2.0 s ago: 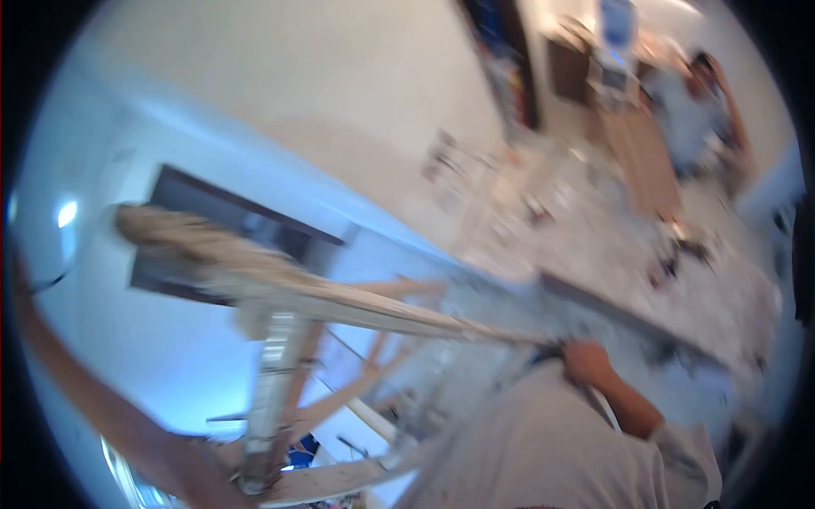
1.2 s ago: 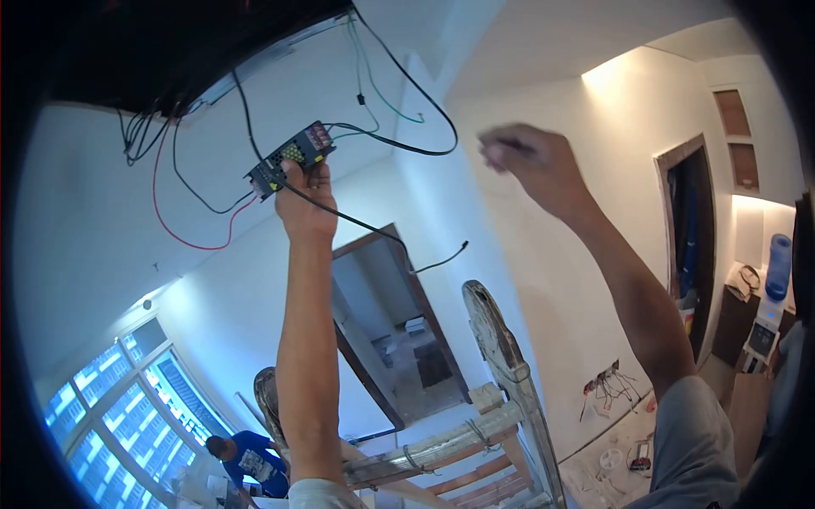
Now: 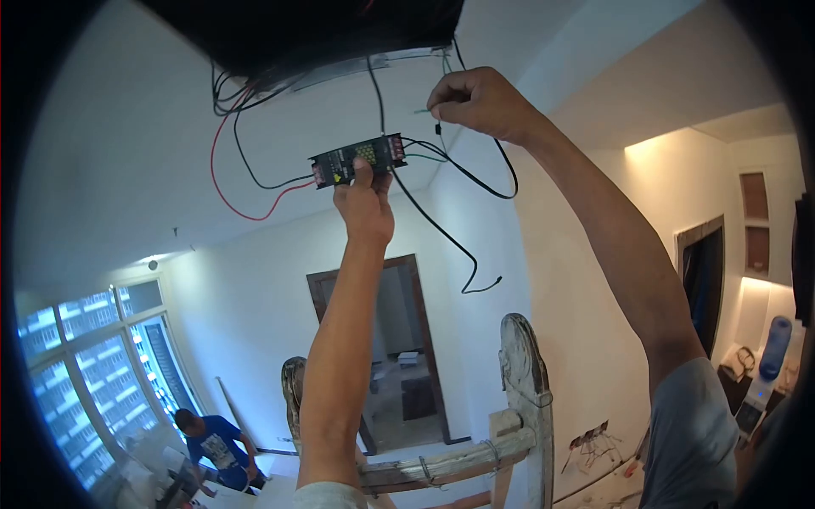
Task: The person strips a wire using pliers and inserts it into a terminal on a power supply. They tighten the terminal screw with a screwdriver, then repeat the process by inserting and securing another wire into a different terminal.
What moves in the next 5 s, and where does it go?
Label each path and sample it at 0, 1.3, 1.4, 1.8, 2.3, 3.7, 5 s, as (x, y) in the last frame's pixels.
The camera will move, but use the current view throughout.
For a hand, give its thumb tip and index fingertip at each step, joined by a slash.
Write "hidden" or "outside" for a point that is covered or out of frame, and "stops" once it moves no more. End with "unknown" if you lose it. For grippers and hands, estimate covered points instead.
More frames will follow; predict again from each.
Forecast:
thin green wire: (441, 102) (444, 82) (447, 73) (446, 78) (448, 78) hidden (446, 92)
right hand: (439, 109)/(436, 106) (429, 126)/(427, 127) (430, 126)/(427, 128) (435, 126)/(433, 126) (439, 126)/(438, 130) (443, 135)/(442, 137) (444, 139)/(438, 139)

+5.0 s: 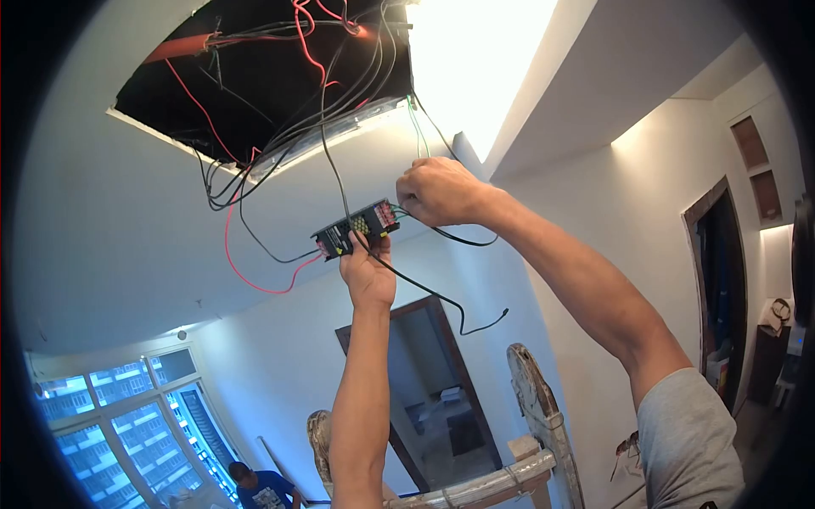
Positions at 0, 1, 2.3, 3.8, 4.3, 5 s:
black power supply: (357, 229) (367, 220) (364, 224) hidden (353, 239) (348, 243)
thin green wire: (420, 143) (420, 140) (412, 149) (411, 202) stops

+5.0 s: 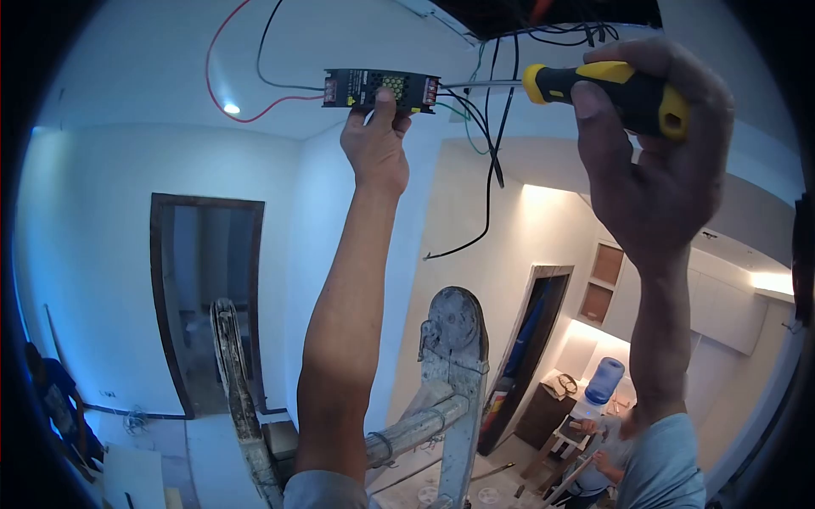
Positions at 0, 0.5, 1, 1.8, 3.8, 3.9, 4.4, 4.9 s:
yellow and black screwdriver: (579, 87) (550, 83) (560, 82) (528, 97) hidden hidden hidden hidden
right hand: (584, 93)/(633, 38) (555, 78)/(594, 39) (574, 73)/(609, 44) (507, 111)/(516, 59) unknown

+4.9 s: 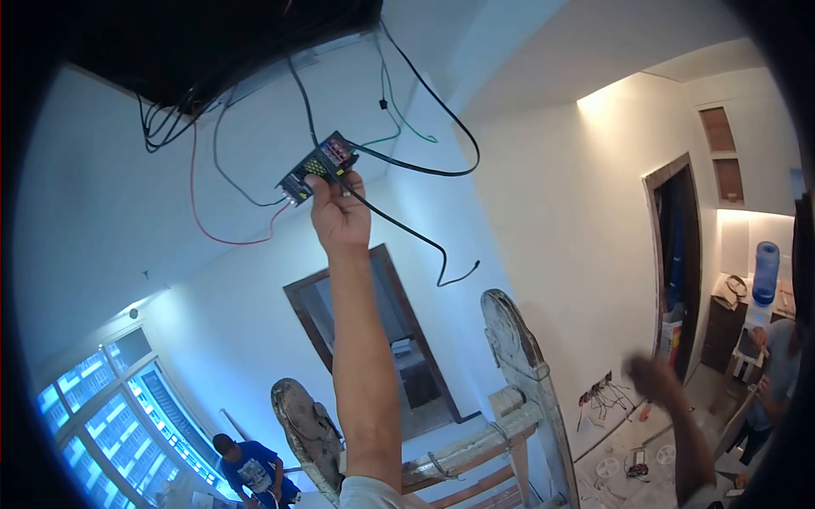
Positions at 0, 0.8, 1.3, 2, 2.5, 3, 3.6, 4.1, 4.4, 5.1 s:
thin green wire: (397, 111) (398, 109) (377, 101) (375, 77) (366, 77) (365, 78) (362, 79) stops
left hand: (307, 173)/(320, 162) (306, 168)/(321, 156) (305, 164)/(320, 153) (303, 165)/(320, 158) (302, 164)/(319, 160) (300, 163)/(317, 162) stops
right hand: (630, 384)/(634, 381) (435, 144)/(429, 134) (402, 98)/(394, 94) (379, 113)/(378, 109) (370, 115)/(369, 111) (373, 118)/(368, 114) (366, 128)/(364, 121) (357, 129)/(360, 125) stops

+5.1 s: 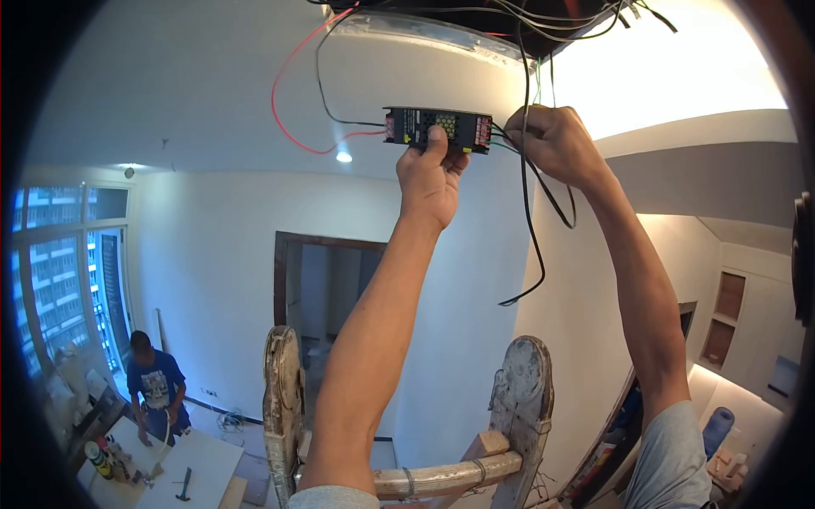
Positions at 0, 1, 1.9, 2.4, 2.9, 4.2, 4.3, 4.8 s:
thin green wire: (537, 94) (530, 89) (514, 118) stops

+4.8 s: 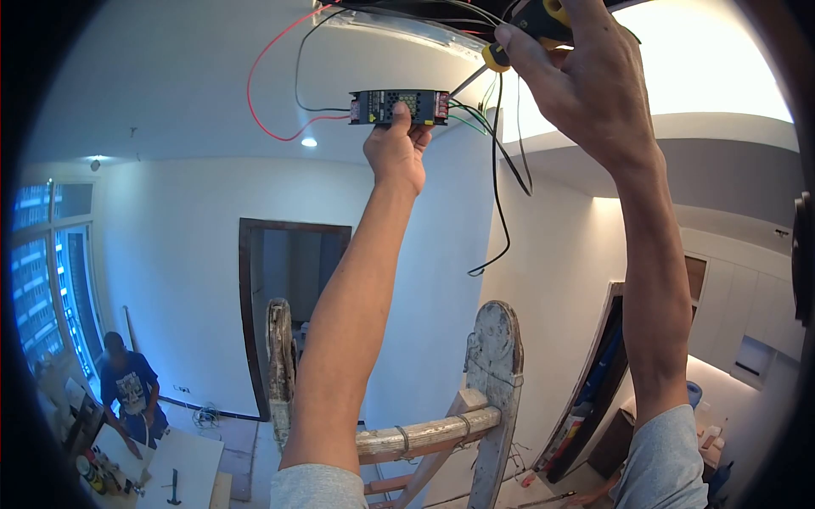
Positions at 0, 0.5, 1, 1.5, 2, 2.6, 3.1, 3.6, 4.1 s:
yellow and black screwdriver: (509, 43) (493, 91) (495, 53) (515, 58) (516, 59) (515, 55) (527, 49) (523, 51) (521, 53)
right hand: (510, 35)/outside (495, 89)/(493, 62) (495, 45)/(511, 8) (521, 63)/(530, 31) (518, 60)/(533, 34) (520, 55)/(534, 27) (534, 31)/(559, 24) (536, 41)/(558, 28) (530, 41)/(554, 24)

